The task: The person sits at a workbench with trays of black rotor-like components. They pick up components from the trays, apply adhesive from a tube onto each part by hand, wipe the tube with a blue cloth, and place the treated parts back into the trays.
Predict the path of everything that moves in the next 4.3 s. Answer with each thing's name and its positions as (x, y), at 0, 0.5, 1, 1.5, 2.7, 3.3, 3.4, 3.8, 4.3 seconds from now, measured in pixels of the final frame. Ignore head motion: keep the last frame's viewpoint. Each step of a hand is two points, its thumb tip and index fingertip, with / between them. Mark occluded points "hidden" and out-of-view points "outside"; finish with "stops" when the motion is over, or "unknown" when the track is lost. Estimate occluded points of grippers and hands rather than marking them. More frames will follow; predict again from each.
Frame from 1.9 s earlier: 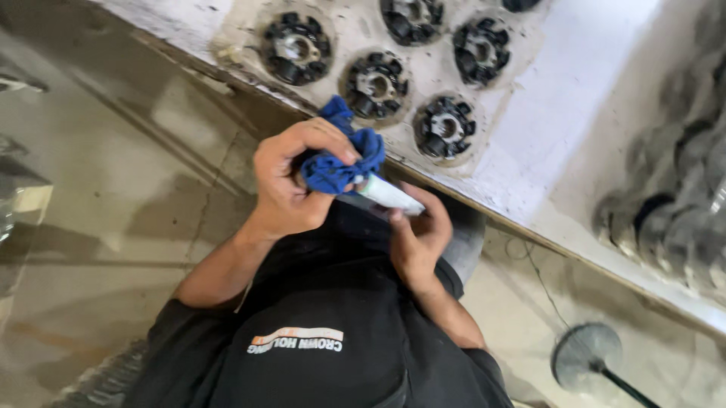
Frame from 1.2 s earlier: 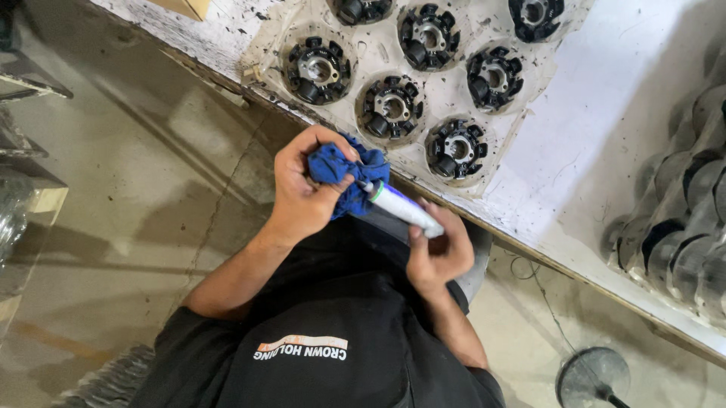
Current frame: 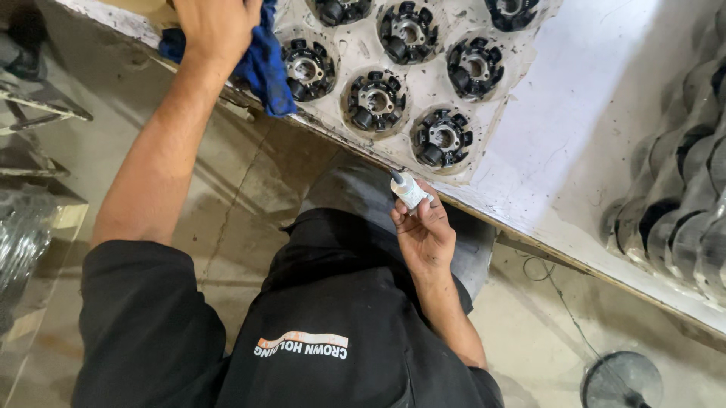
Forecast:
white and blue adhesive tube: (408, 190) (431, 188) (460, 201) (491, 226) (468, 235) (486, 238) (497, 249) (471, 256) (467, 254)
black rotor component: hidden hidden hidden (396, 95) (402, 154) (393, 139) (391, 145) (408, 179) (407, 188)
right hand: (429, 202)/(417, 182) (450, 203)/(438, 180) (475, 218)/(465, 190) (495, 253)/(523, 239) (483, 252)/(502, 261) (504, 260)/(529, 259) (514, 272)/(541, 264) (487, 279)/(512, 286) (484, 273)/(499, 286)

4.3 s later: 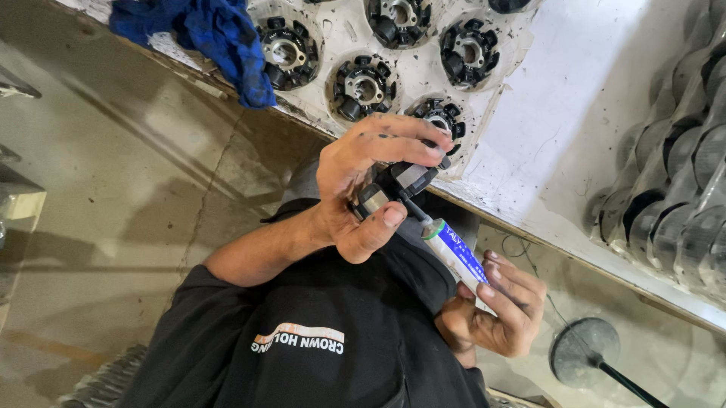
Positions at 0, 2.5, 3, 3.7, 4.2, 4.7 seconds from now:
white and blue adhesive tube: (456, 254) (498, 203) (539, 182) (599, 137) (672, 127) outside
black rotor component: (395, 185) hidden hidden outside stops
black rotor component: hidden hidden hidden outside outside (598, 105)
right hand: (473, 273)/(488, 286) (520, 221)/(515, 204) (559, 200)/(554, 184) (630, 153)/(618, 142) (717, 146)/(696, 136) outside

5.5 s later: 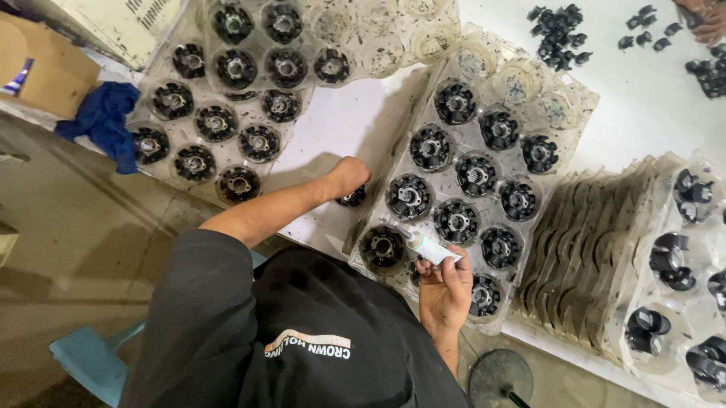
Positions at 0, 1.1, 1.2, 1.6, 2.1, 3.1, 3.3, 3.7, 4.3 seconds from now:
white and blue adhesive tube: (431, 249) (456, 241) (452, 245) (480, 270) (476, 285) (467, 299) (467, 301) (467, 303) (485, 298)
black rotor component: (352, 193) (365, 158) (381, 163) (431, 173) (431, 203) (437, 218) (437, 216) (430, 214) (423, 215)
left hand: (356, 179)/(356, 182) (359, 168)/(368, 133) (372, 172)/(385, 131) (398, 152)/(447, 140) (405, 173)/(447, 169) (426, 215)/(452, 207) (423, 211)/(451, 204) (407, 197)/(438, 194) (395, 193)/(425, 185)
right hand: (453, 262)/(450, 248) (467, 264)/(478, 251) (463, 266)/(479, 257) (487, 288)/(512, 289) (482, 307)/(510, 312) (463, 319)/(487, 332) (460, 320)/(486, 332) (466, 322)/(489, 336) (489, 307)/(513, 333)

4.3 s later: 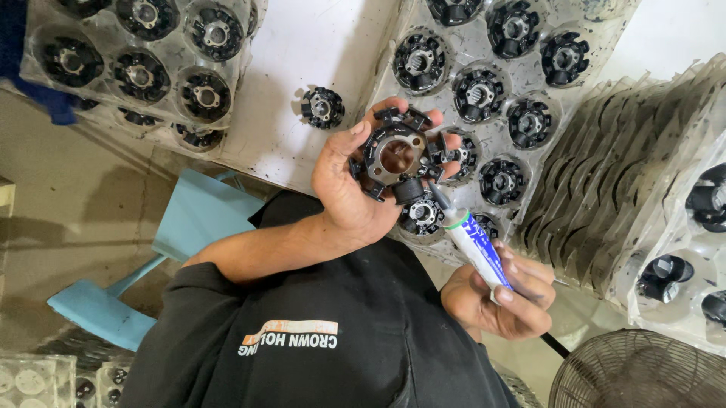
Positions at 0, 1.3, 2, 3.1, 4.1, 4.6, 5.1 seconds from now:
white and blue adhesive tube: (476, 249) (494, 242) (511, 274) (487, 288) (519, 272) (499, 237) (506, 214)
black rotor component: (397, 155) (388, 127) (491, 128) (478, 177) (464, 50) hidden hidden
left hand: (358, 129)/(399, 114) (350, 114)/(379, 87) (464, 119)/(489, 96) (445, 181)/(470, 147) (445, 17)/(451, 6) unknown
right hand: (480, 260)/(506, 289) (509, 266)/(536, 277) (516, 294)/(536, 319) (488, 306)/(508, 332) (526, 300)/(545, 311) (516, 259)/(528, 253) (531, 233)/(534, 221)

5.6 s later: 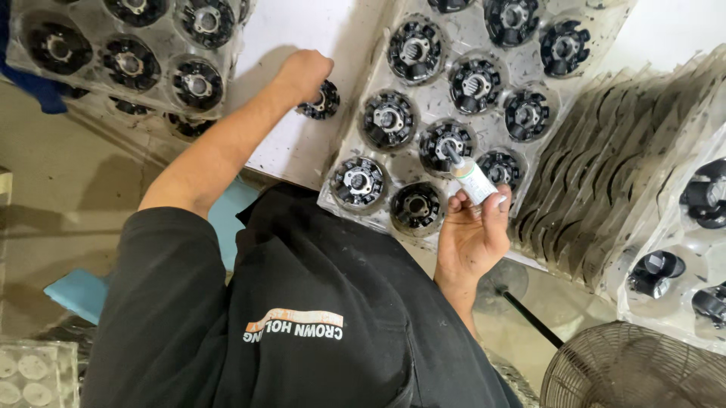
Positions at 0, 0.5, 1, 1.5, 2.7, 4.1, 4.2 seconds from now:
white and blue adhesive tube: (474, 181) (408, 168) (347, 182) (357, 215) (368, 227) (358, 205) (357, 204)
black rotor component: (319, 99) outside (162, 6) (182, 62) (207, 68) (246, 81) (248, 82)
left hand: (313, 90)/(319, 78) (277, 47)/(247, 19) (247, 62)/(276, 46) (234, 97)/(281, 85) (249, 84)/(297, 88) (269, 77)/(305, 85) (270, 79)/(305, 87)
right hand: (500, 200)/(500, 189) (415, 186)/(441, 180) (346, 201)/(381, 215) (351, 234)/(382, 254) (358, 243)/(377, 263) (363, 217)/(377, 246) (357, 216)/(368, 242)

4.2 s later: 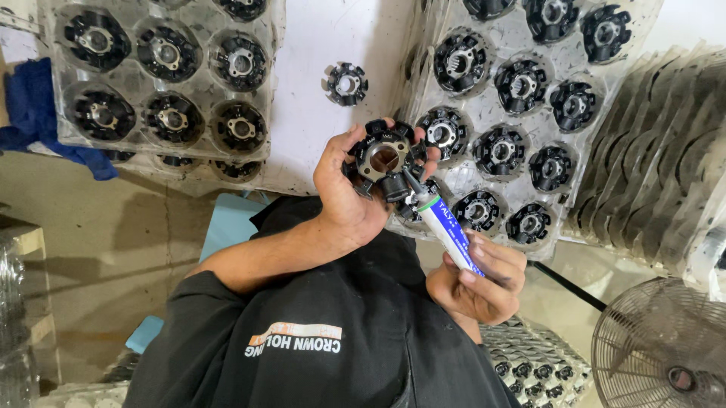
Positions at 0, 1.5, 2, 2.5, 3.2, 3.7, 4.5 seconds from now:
white and blue adhesive tube: (449, 232) (514, 233) (536, 231) (528, 208) (498, 197) (544, 185) (594, 294)
black rotor component: (346, 84) (346, 84) (346, 84) (346, 84) (338, 75) (405, 149) (623, 296)
right hand: (449, 243)/(472, 270) (526, 251)/(547, 263) (543, 247)/(564, 256) (536, 224)/(560, 231) (511, 211)/(536, 211) (566, 200)/(572, 185) (592, 294)/(635, 325)

